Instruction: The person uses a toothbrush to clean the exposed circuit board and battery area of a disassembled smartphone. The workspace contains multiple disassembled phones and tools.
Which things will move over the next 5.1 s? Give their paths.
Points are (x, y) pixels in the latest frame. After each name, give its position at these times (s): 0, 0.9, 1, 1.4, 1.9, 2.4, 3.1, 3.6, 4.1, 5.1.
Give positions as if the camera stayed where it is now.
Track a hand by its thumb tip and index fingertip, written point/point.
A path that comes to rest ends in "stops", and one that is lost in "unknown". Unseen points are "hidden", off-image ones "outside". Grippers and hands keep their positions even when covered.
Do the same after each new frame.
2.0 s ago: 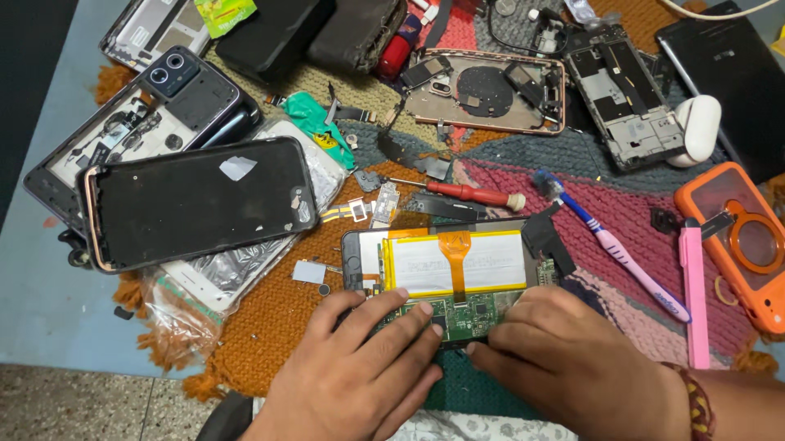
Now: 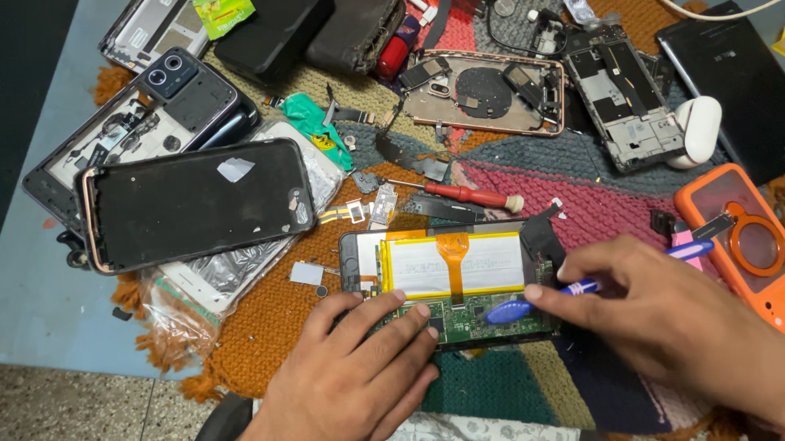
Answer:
blue and pink toothbrush: (594, 284) (579, 280) (566, 307) (571, 296) (567, 295) (562, 293) (554, 322) (561, 319) (565, 299) (450, 401)
right hand: (590, 314)/(527, 295) (554, 325)/(510, 301) (554, 339)/(507, 319) (558, 332)/(507, 313) (566, 333)/(507, 302) (591, 332)/(538, 295) (573, 350)/(523, 322) (575, 346)/(526, 317) (572, 341)/(521, 313) (512, 426)/(471, 400)

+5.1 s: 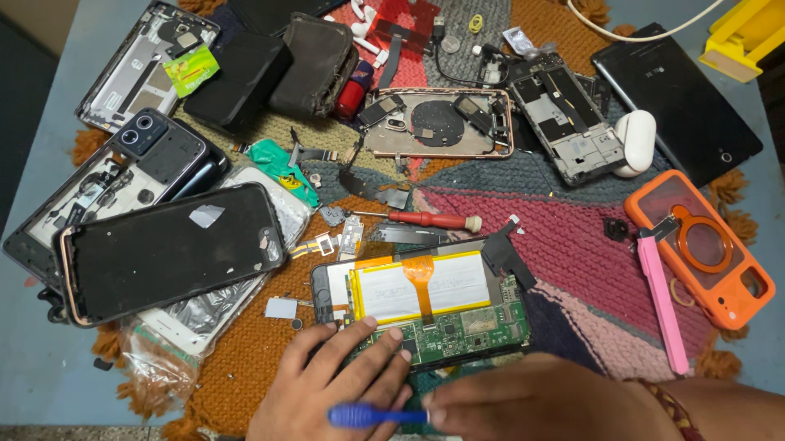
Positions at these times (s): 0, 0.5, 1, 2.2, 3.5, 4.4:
blue and pink toothbrush: (429, 416) (430, 385) (446, 343) (536, 323) (535, 338) (536, 321)
right hand: (492, 437)/(451, 413) (493, 412)/(439, 391) (510, 384)/(454, 350) (571, 346)/(517, 326) (565, 339)/(515, 327) (562, 346)/(522, 330)

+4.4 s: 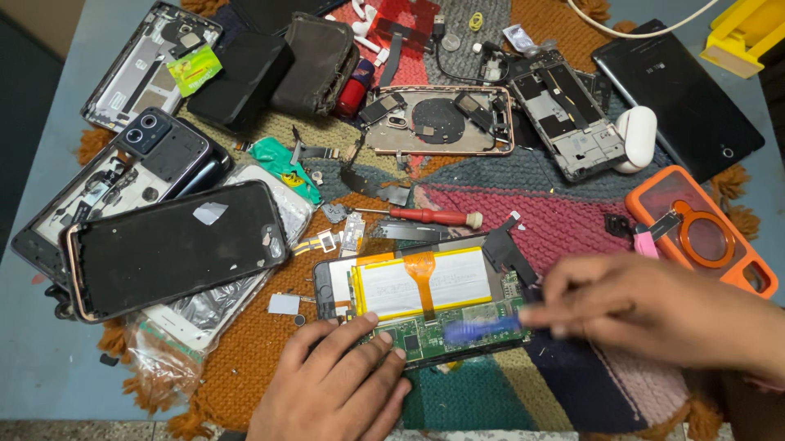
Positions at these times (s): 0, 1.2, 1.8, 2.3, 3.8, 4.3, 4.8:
blue and pink toothbrush: (537, 318) hidden hidden (572, 351) hidden (550, 323) (557, 327)
right hand: (564, 344)/(523, 328) (585, 347)/(546, 334) (587, 345)/(549, 330) (606, 350)/(564, 333) (602, 363)/(560, 339) (583, 340)/(537, 318) (594, 333)/(544, 318)

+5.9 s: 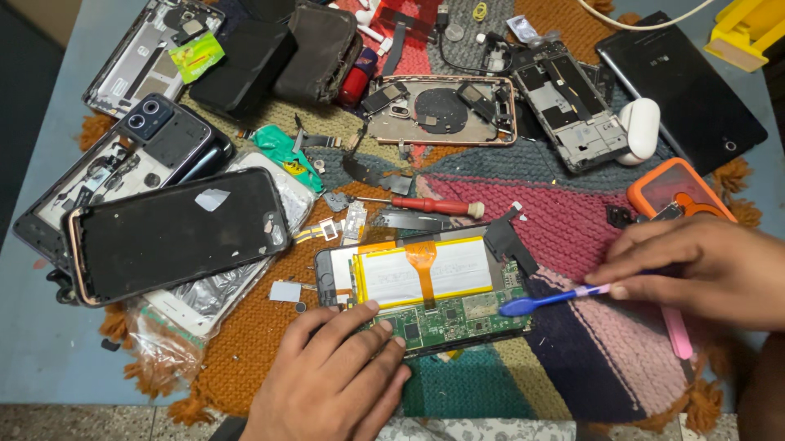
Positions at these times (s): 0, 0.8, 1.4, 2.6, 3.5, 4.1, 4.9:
blue and pink toothbrush: (599, 289) (600, 279) (603, 260) (582, 301) (563, 316) (584, 313) (562, 317)
right hand: (610, 300)/(581, 286) (619, 291)/(588, 276) (630, 280)/(602, 263) (612, 313)/(577, 297) (584, 330)/(546, 315) (596, 329)/(560, 315) (584, 329)/(545, 313)

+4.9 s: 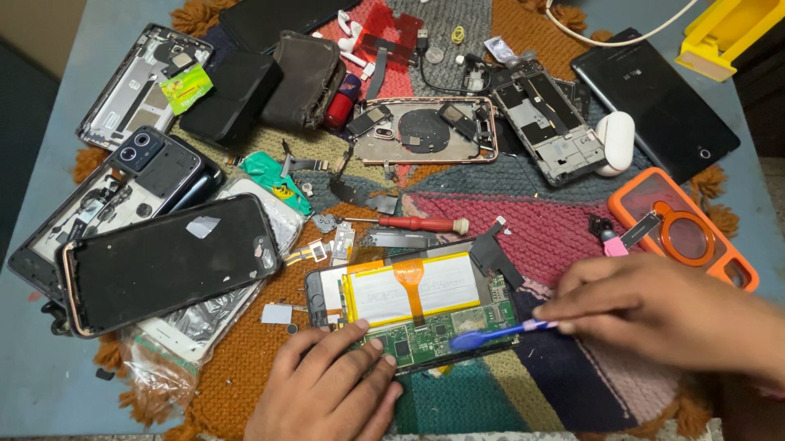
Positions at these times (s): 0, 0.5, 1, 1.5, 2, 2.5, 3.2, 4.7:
blue and pink toothbrush: (549, 323) (553, 329) (572, 321) (549, 326) (545, 325) (540, 329) (552, 321) (569, 318)
right hand: (571, 334)/(533, 320) (570, 342)/(539, 328) (586, 333)/(556, 320) (566, 338)/(537, 325) (569, 335)/(535, 320) (559, 340)/(529, 326) (570, 332)/(539, 319) (582, 326)/(549, 311)

